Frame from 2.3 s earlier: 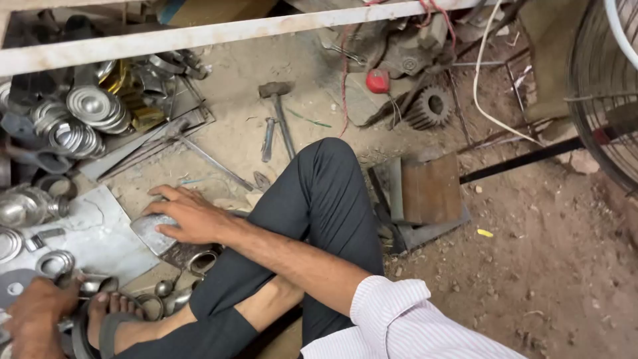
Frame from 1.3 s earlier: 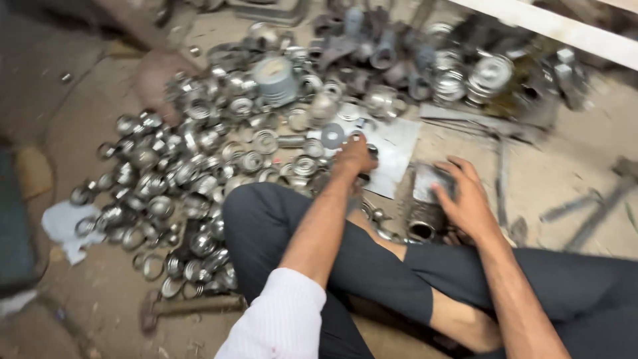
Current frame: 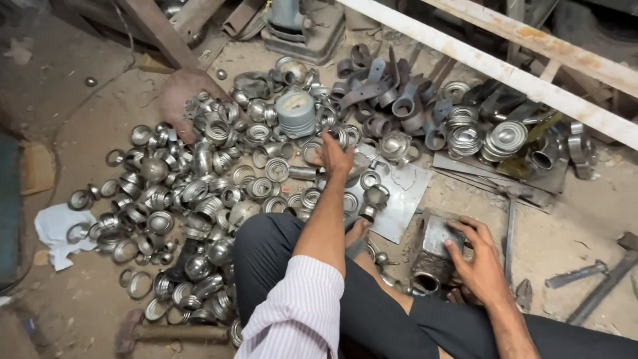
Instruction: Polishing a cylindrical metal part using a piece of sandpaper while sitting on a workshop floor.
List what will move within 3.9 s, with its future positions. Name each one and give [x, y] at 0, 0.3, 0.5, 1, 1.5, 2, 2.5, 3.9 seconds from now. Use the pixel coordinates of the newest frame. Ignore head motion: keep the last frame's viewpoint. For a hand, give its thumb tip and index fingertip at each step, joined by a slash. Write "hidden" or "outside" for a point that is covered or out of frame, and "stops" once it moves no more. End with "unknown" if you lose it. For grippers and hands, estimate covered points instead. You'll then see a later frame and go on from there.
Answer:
ribbed cylindrical steel part: [344, 137] [351, 137] [395, 171] [446, 218] [423, 195] [420, 190] [409, 187] [456, 206]
left hand: [350, 149]/[324, 129] [364, 148]/[350, 135] [416, 188]/[396, 156] [443, 215]/[440, 201] [439, 201]/[425, 184] [434, 188]/[420, 182] [426, 191]/[407, 171] [452, 212]/[448, 197]
right hand: [448, 240]/[451, 220] [451, 234]/[453, 213] [431, 236]/[461, 197] [435, 233]/[450, 200] [424, 230]/[452, 199] [421, 236]/[442, 209] [431, 230]/[452, 205] [464, 220]/[473, 194]

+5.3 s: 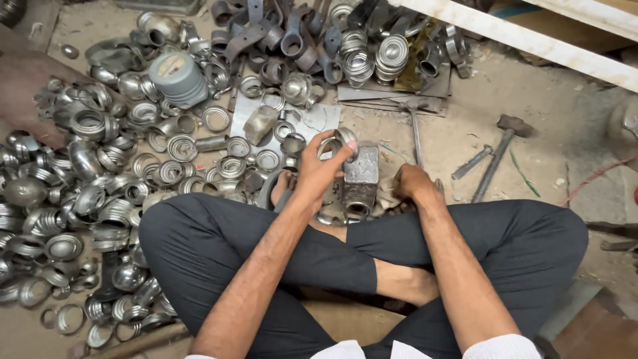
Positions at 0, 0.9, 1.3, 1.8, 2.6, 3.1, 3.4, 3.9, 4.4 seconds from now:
ribbed cylindrical steel part: [339, 146] [355, 162] [353, 164] [359, 166] [349, 162] [345, 157] [331, 155] [347, 158] [361, 158]
beige piece of sandpaper: [391, 197] [372, 150] [367, 154] [379, 155] [372, 160] [366, 158] [360, 159] [369, 172] [382, 163]
left hand: [349, 145]/[334, 132] [363, 152]/[354, 152] [365, 153]/[362, 154] [370, 167]/[365, 155] [368, 171]/[350, 152] [360, 154]/[353, 136] [339, 137]/[333, 134] [346, 139]/[352, 140] [377, 162]/[375, 137]
right hand: [393, 189]/[396, 179] [377, 162]/[370, 144] [377, 163]/[370, 146] [377, 163]/[376, 152] [383, 169]/[370, 149] [375, 170]/[365, 153] [368, 172]/[356, 160] [368, 171]/[365, 161] [381, 169]/[376, 176]

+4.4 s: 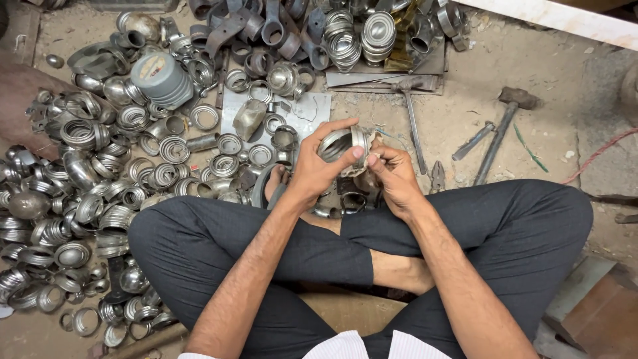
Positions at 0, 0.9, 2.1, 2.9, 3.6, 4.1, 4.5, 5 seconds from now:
ribbed cylindrical steel part: [346, 149] [351, 160] [347, 161] [340, 156] [335, 152] [333, 149] [348, 165] [344, 165]
beige piece of sandpaper: [370, 152] [370, 139] [370, 141] [363, 141] [356, 136] [359, 140] [365, 143] [356, 160]
left hand: [362, 151]/[359, 125] [351, 145]/[361, 145] [355, 146]/[353, 141] [344, 140]/[343, 133] [344, 138]/[331, 129] [342, 136]/[330, 128] [344, 142]/[356, 149] [347, 141]/[354, 148]
right hand: [369, 157]/[365, 166] [374, 161]/[369, 143] [380, 187]/[392, 174] [402, 301]/[395, 300] [340, 213]/[349, 207] [324, 226]/[338, 217] [369, 154]/[371, 136] [366, 168]/[360, 147]

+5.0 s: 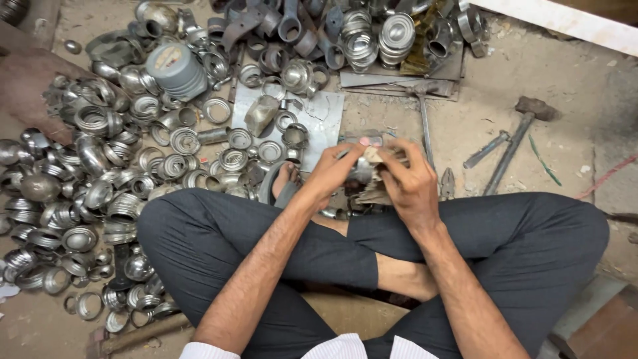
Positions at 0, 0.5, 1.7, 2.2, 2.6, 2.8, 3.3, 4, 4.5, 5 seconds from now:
ribbed cylindrical steel part: [361, 166] [365, 164] [371, 164] [366, 163] [360, 161] [370, 167] [372, 164] [374, 165] [371, 163] [368, 161]
beige piece of sandpaper: [374, 162] [384, 156] [404, 145] [393, 151] [412, 140] [398, 158] [389, 160] stops
left hand: [365, 142]/[371, 149] [380, 166]/[380, 162] [374, 160]/[376, 147] [374, 174]/[375, 150] [359, 154]/[357, 147] [380, 174]/[379, 152] [385, 171]/[385, 145] [387, 175]/[387, 148] [382, 163]/[384, 146] [379, 159]/[381, 147]
right hand: [383, 170]/[379, 148] [388, 161]/[391, 150] [398, 164]/[403, 150] [393, 162]/[396, 143] [394, 164]/[397, 150] stops

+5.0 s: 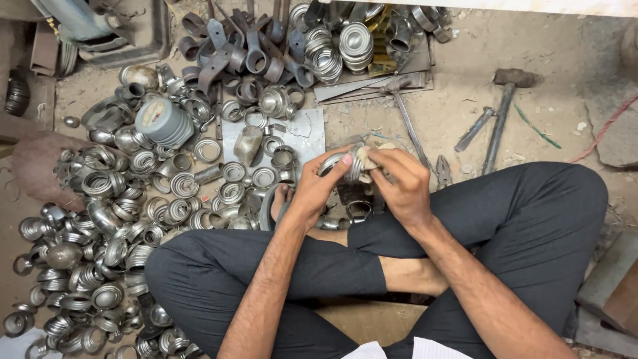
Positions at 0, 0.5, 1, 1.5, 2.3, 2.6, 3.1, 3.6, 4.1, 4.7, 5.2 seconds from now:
left hand: [351, 161]/[354, 147] [350, 161]/[354, 151] [351, 161]/[355, 157] [350, 161]/[355, 154] [356, 163]/[354, 156] [357, 165]/[355, 155] [352, 160]/[355, 162] [351, 159]/[352, 166] [357, 165]/[356, 165] [361, 168]/[358, 164] [362, 169]/[355, 165]
right hand: [370, 165]/[371, 149] [376, 168]/[367, 149] [376, 165]/[361, 150] [377, 165]/[362, 147] [371, 168]/[370, 153] [372, 168]/[368, 153] [366, 167]/[360, 145] [362, 172]/[357, 151] [366, 166]/[368, 156] [373, 166]/[375, 154] [377, 163]/[379, 151]

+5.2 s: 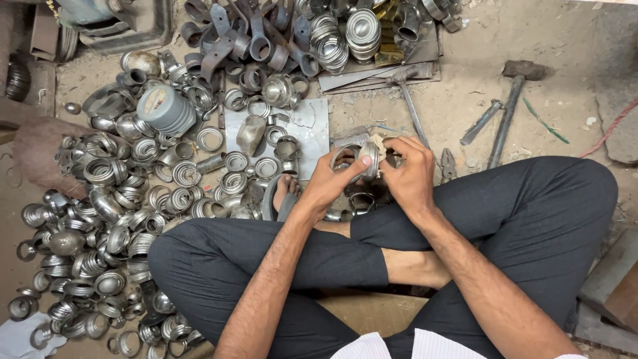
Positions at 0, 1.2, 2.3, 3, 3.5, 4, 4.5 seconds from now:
ribbed cylindrical steel part: [358, 162] [350, 155] [351, 152] [361, 145] [359, 150] stops
beige piece of sandpaper: [379, 147] [374, 162] [399, 125] stops
left hand: [367, 160]/[359, 156] [354, 151]/[357, 131] [333, 146]/[354, 127] [354, 150]/[347, 128] [358, 154]/[357, 130] stops
right hand: [382, 155]/[384, 142] [379, 156]/[378, 148] [351, 177]/[356, 134] [364, 167]/[369, 126] [359, 169]/[364, 127] stops

